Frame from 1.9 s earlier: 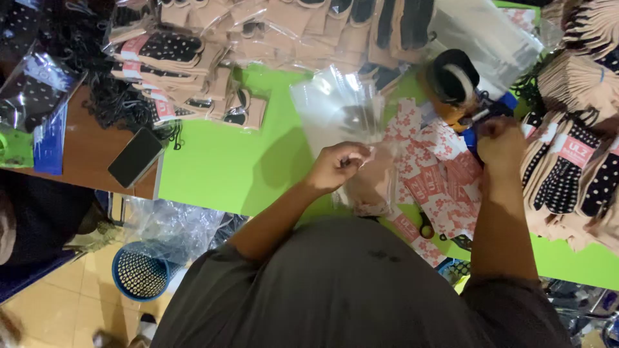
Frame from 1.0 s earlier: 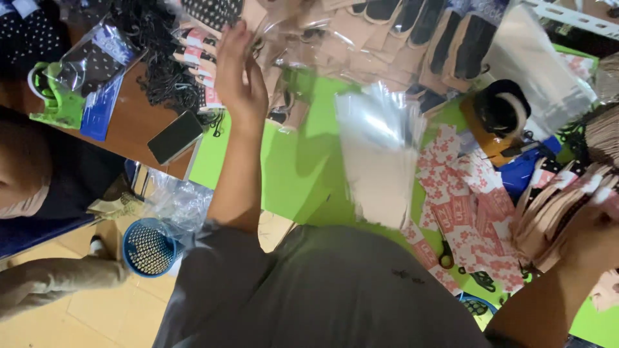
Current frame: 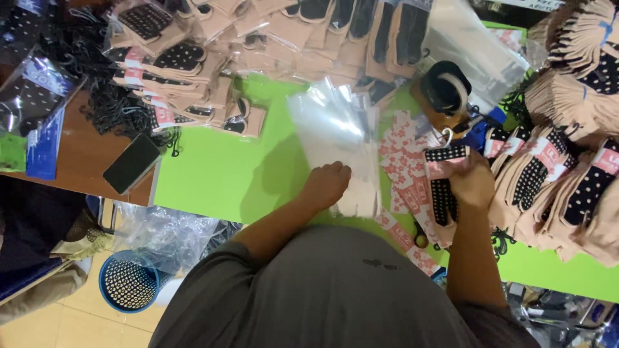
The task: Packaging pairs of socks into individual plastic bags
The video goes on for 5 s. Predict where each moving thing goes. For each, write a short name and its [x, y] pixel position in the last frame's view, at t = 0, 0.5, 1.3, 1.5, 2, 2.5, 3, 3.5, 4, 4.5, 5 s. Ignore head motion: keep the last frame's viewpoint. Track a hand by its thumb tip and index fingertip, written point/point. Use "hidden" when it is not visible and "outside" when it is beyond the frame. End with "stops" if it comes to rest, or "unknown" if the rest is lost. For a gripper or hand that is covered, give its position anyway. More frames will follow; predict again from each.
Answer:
beige socks with fine-dotted black soles: [445, 193] [397, 227] [369, 217] [374, 213] [396, 225] [395, 215] [382, 192] [388, 193] [390, 179] [359, 214] [357, 193]
clear plastic bag: [339, 150] [338, 148] [336, 137] [333, 138] [334, 140] [336, 141] [369, 148] [389, 146] [392, 132] [360, 160] [355, 166]
left hand: [347, 178]/[341, 177] [344, 185]/[341, 181] [336, 184]/[344, 183] [338, 177]/[342, 178] [356, 180]/[358, 166] [359, 178]/[367, 162] [368, 158]/[370, 160] [380, 166]/[378, 153] [388, 189]/[385, 177] [349, 177]/[374, 192] [342, 176]/[383, 221]
right hand: [442, 164]/[461, 156] [388, 213]/[391, 200] [349, 205]/[352, 179] [355, 197]/[360, 173] [377, 207]/[380, 182] [381, 195]/[386, 175] [386, 179]/[405, 153] [393, 180]/[422, 140] [400, 169]/[439, 133] [376, 191]/[373, 191] [374, 211]/[365, 209]

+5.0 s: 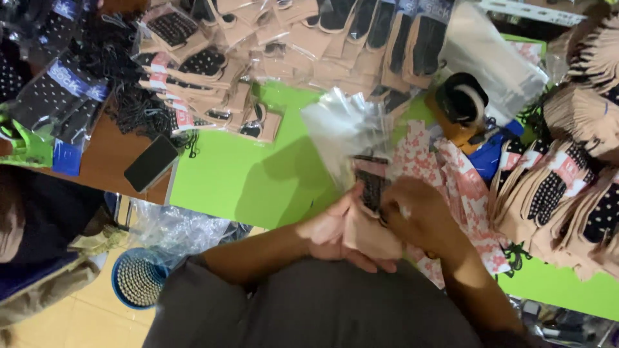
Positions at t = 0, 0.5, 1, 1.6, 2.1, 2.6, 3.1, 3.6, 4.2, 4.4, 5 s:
beige socks with fine-dotted black soles: [371, 208] [374, 209] [388, 233] [354, 189] [394, 188] [394, 210] [387, 194] [393, 200] [196, 39] [185, 31] [185, 31]
clear plastic bag: [370, 181] [374, 207] [388, 233] [354, 189] [396, 183] [394, 210] [387, 194] [393, 200] [196, 39] [185, 31] [185, 31]
beige socks with fine-dotted black soles: [547, 196] [547, 196] [547, 196] [547, 196] [547, 196] [547, 196] [547, 196] [547, 196] [549, 201] [551, 200] [514, 203]
left hand: [357, 190]/[396, 237] [357, 154]/[370, 161] [373, 172]/[369, 168] [309, 127]/[306, 128] [394, 167]/[402, 153] [390, 203]/[397, 189] [368, 173]/[377, 167] [381, 183]/[401, 161] [223, 73]/[212, 42] [326, 139]/[323, 132] [355, 191]/[351, 197]
right hand: [388, 226]/[379, 224] [404, 226]/[393, 229] [384, 176]/[385, 173] [406, 221]/[402, 225] [443, 184]/[456, 146] [425, 190]/[423, 199] [492, 143]/[493, 135] [409, 183]/[416, 141] [519, 187]/[565, 179] [539, 199]/[573, 175] [531, 173]/[545, 185]

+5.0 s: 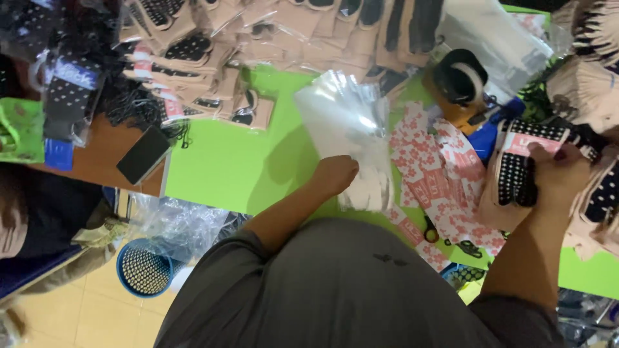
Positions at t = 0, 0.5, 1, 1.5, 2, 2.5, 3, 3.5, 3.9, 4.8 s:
beige socks with fine-dotted black soles: [516, 176] [395, 208] [403, 205] [375, 177] [389, 175] [374, 201] [370, 195] [365, 215] [364, 187] [350, 167]
clear plastic bag: [348, 145] [341, 137] [341, 135] [384, 126] [389, 125] [379, 136] [376, 148] [361, 176] [362, 181] [350, 167]
left hand: [352, 171]/[348, 178] [362, 169]/[357, 164] [365, 173]/[372, 161] [372, 140]/[364, 139] [389, 163]/[389, 156] [368, 157]/[389, 172] [363, 187]/[377, 205] [350, 177]/[379, 193] [337, 137]/[378, 164] [308, 115]/[308, 114]
right hand: [533, 144]/[548, 155] [385, 196]/[388, 171] [394, 185]/[400, 167] [383, 172]/[410, 142] [405, 161]/[443, 127] [386, 169]/[382, 162] [375, 183]/[378, 155] [371, 193]/[363, 189] [375, 214]/[371, 215] [389, 192]/[390, 191]

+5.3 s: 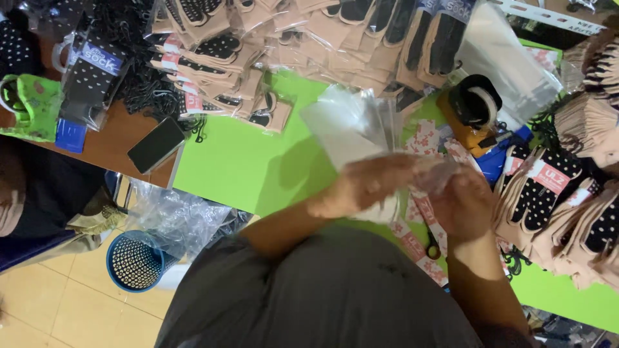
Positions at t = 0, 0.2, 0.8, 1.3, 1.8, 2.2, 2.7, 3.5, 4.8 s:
beige socks with fine-dotted black soles: [430, 176] [397, 177] [380, 195] [373, 188] [378, 190] [210, 20] [205, 9] stops
clear plastic bag: [430, 176] [399, 172] [380, 195] [373, 188] [378, 190] [210, 20] [205, 9] stops
beige socks with polka-dot black soles: [537, 201] [537, 201] [537, 201] [537, 201] [537, 201] [538, 200] [525, 199] [405, 210] [408, 193]
clear plastic bag: hidden hidden hidden hidden hidden hidden [354, 150] [350, 143] [405, 143]
left hand: [378, 152]/[375, 126] [400, 146]/[408, 137] [372, 179]/[375, 174] [361, 164]/[368, 157] [367, 168]/[374, 141] [218, 54]/[223, 43] [364, 184]/[361, 180] [367, 181]/[360, 177] [403, 175]/[403, 171]
right hand: [462, 174]/[439, 174] [432, 161]/[437, 136] [443, 180]/[429, 179] [491, 154]/[490, 149] [400, 173]/[423, 133] [551, 175]/[566, 165] [541, 176]/[591, 179] [388, 189]/[404, 167] [413, 178]/[449, 142]

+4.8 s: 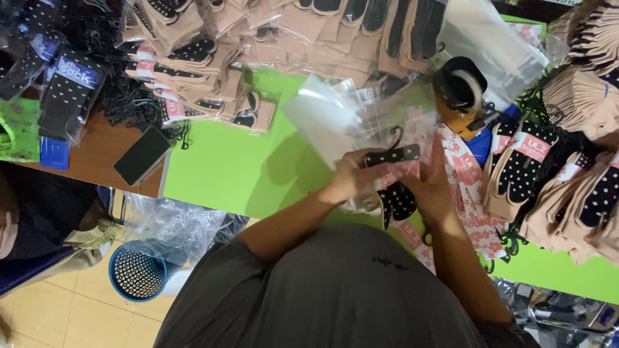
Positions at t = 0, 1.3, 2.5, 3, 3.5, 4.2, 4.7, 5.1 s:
beige socks with polka-dot black soles: [397, 187] [369, 189] [414, 170] [381, 195] [383, 177] [373, 178] [380, 180] [233, 61]
clear plastic bag: [392, 135] [370, 191] [417, 170] [381, 195] [382, 178] [372, 178] [380, 180] [234, 61]
left hand: [392, 168]/[391, 163] [342, 142]/[357, 150] [378, 201]/[392, 157] [376, 181]/[387, 166] [369, 162]/[377, 160] [358, 161]/[367, 144] [371, 163]/[378, 140] [233, 114]/[238, 107]
right hand: [402, 170]/[436, 130] [396, 209]/[385, 207] [447, 172]/[434, 169] [411, 173]/[401, 174] [479, 115]/[481, 111] [501, 135]/[491, 129] [408, 164]/[417, 127] [532, 155]/[543, 144]

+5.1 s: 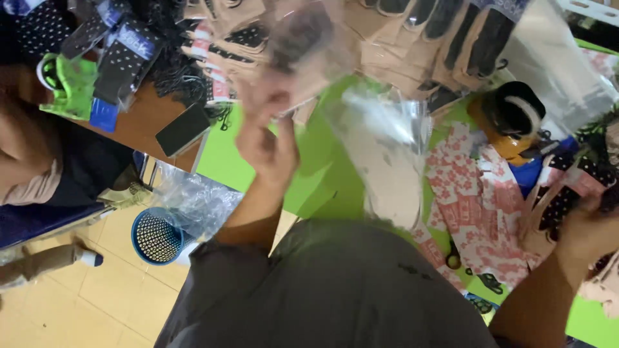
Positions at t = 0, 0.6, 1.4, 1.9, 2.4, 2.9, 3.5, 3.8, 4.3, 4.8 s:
beige socks with polka-dot black soles: [302, 50] [240, 6] stops
clear plastic bag: [302, 50] [240, 6] stops
beige socks with polka-dot black soles: [564, 206] [559, 205] [406, 197] [435, 233] [417, 197] [437, 196] [424, 204] [395, 219] [407, 191] [394, 219]
clear plastic bag: hidden [378, 150] [369, 135] [376, 139] [409, 138] [447, 141] [410, 143] [405, 168] [402, 184] [393, 223]
left hand: [289, 103]/[296, 97] [394, 195]/[389, 185] [381, 176]/[386, 173] [394, 181]/[399, 171] [406, 160]/[406, 155] [428, 186]/[430, 180] [399, 167]/[411, 190] [389, 173]/[409, 212] [389, 151]/[421, 183] [403, 161]/[404, 156]
right hand: [588, 192]/[603, 183] [586, 182]/[592, 179] [398, 191]/[402, 183] [419, 215]/[423, 186] [424, 189]/[454, 163] [436, 177]/[490, 147] [426, 162]/[431, 155] [413, 199]/[408, 199] [421, 224]/[418, 224] [411, 169]/[413, 150]

